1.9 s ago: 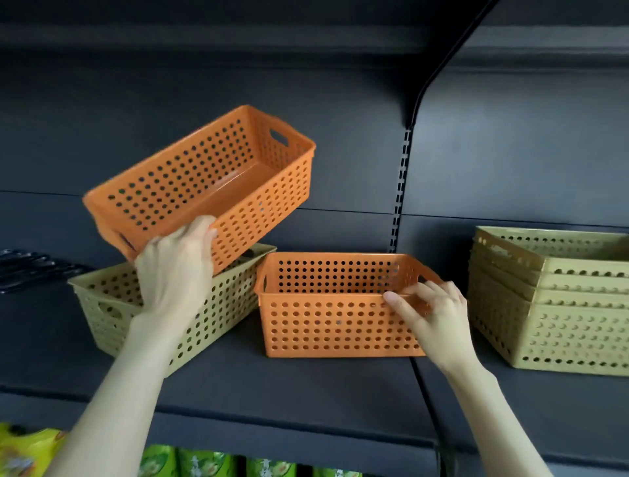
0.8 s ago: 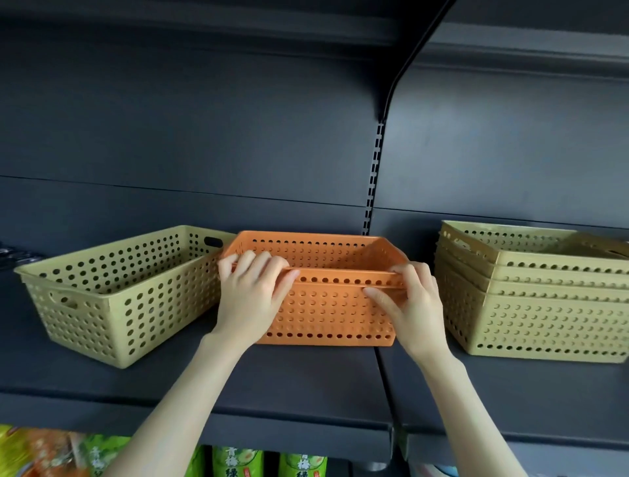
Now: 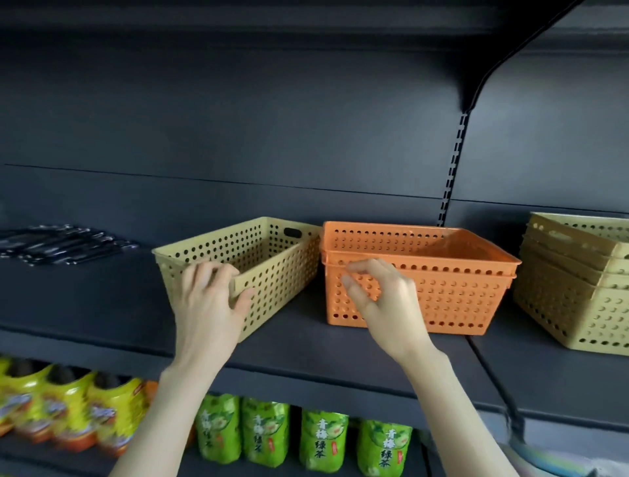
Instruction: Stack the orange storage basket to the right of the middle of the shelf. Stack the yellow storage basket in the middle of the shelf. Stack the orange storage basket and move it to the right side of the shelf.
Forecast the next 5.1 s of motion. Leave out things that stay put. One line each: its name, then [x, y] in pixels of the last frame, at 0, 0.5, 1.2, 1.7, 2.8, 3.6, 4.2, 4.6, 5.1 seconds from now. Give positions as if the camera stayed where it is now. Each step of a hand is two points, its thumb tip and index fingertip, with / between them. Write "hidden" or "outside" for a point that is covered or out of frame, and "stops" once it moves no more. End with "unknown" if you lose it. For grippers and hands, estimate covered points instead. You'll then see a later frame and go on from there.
yellow perforated basket: [246, 272] [104, 241] outside outside outside outside stops
left hand: [249, 293]/[233, 281] [83, 279]/[85, 273] [401, 390]/[402, 347] outside outside outside outside outside outside
right hand: [343, 276]/[343, 270] [229, 245]/[290, 195] outside outside outside outside outside outside outside

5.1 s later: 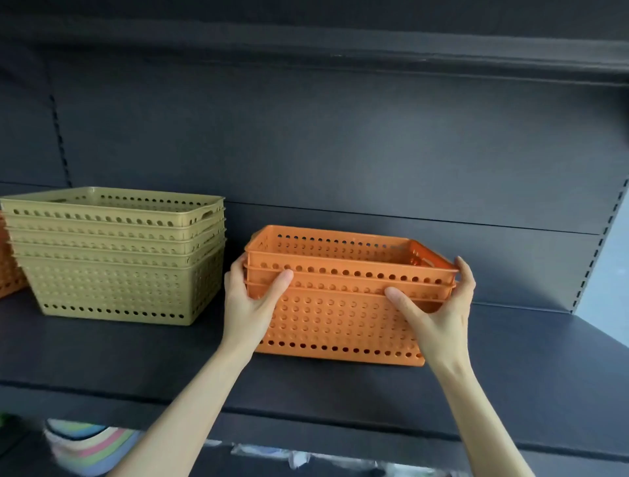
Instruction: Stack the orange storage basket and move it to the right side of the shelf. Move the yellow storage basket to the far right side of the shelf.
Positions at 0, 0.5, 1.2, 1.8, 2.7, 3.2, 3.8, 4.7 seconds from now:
orange perforated basket: [9, 268] [9, 268] [9, 268] [9, 268] [9, 268] [9, 268] outside outside
stack of orange baskets: [346, 295] [221, 352] outside outside outside outside outside outside
left hand: [293, 272]/[260, 250] [92, 330]/[92, 279] outside outside outside outside outside outside/[6, 230]
right hand: [387, 292]/[455, 251] [294, 343]/[422, 258] outside outside outside outside outside [64, 255]/[96, 240]

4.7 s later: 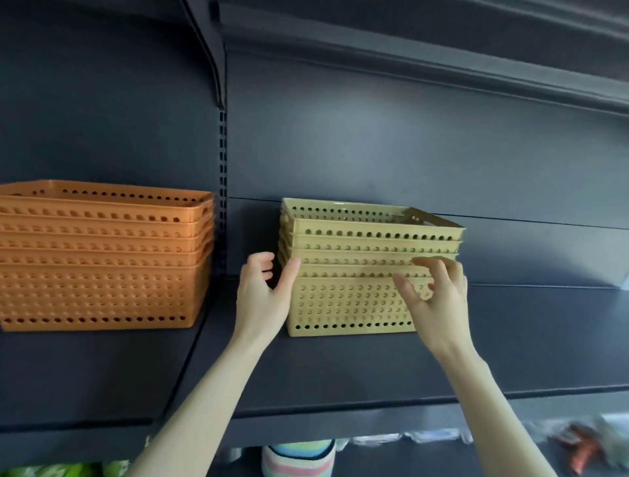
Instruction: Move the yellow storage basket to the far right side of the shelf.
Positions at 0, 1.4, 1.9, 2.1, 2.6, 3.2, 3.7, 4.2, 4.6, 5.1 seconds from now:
yellow perforated basket: [370, 222] [421, 244] outside outside outside outside outside outside outside outside
stack of yellow baskets: [362, 283] [393, 332] [623, 437] outside outside [624, 303] [584, 286] [577, 283] [585, 280] [482, 263]
left hand: [296, 257]/[278, 252] [387, 325]/[321, 254] outside outside outside outside outside outside outside outside
right hand: [395, 275]/[409, 259] [541, 314]/[579, 284] outside outside outside outside outside outside outside outside

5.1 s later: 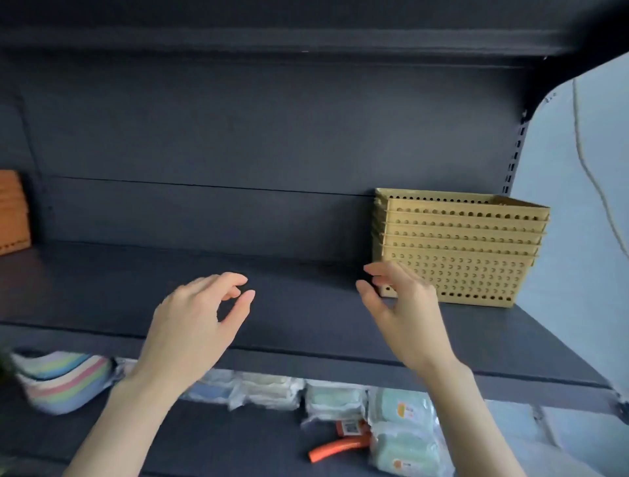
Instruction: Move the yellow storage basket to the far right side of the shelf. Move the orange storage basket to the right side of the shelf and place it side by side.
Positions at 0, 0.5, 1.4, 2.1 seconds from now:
orange perforated basket: [11, 208] [11, 208] [11, 208] outside
orange perforated basket: [13, 232] [13, 232] [13, 232] outside
stack of orange baskets: [9, 187] [9, 187] [9, 187] outside
left hand: [250, 292]/[245, 285] outside outside outside
right hand: [360, 280]/[362, 271] [16, 288]/[28, 276] outside outside

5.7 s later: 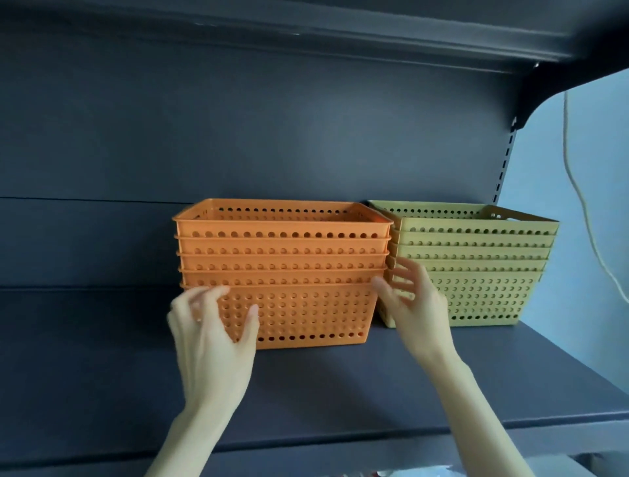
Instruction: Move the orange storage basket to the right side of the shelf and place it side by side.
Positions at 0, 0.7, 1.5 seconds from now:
orange perforated basket: [283, 277] [289, 270] [293, 262]
orange perforated basket: [285, 315] [296, 307] [297, 293]
yellow perforated basket: [467, 219] [487, 218] [483, 217]
stack of yellow baskets: [467, 275] [490, 272] [483, 267]
left hand: [251, 308]/[224, 289] [364, 214]/[349, 222] [359, 212]/[347, 217]
right hand: [372, 277]/[389, 257] [412, 218]/[416, 221] [409, 219]/[415, 220]

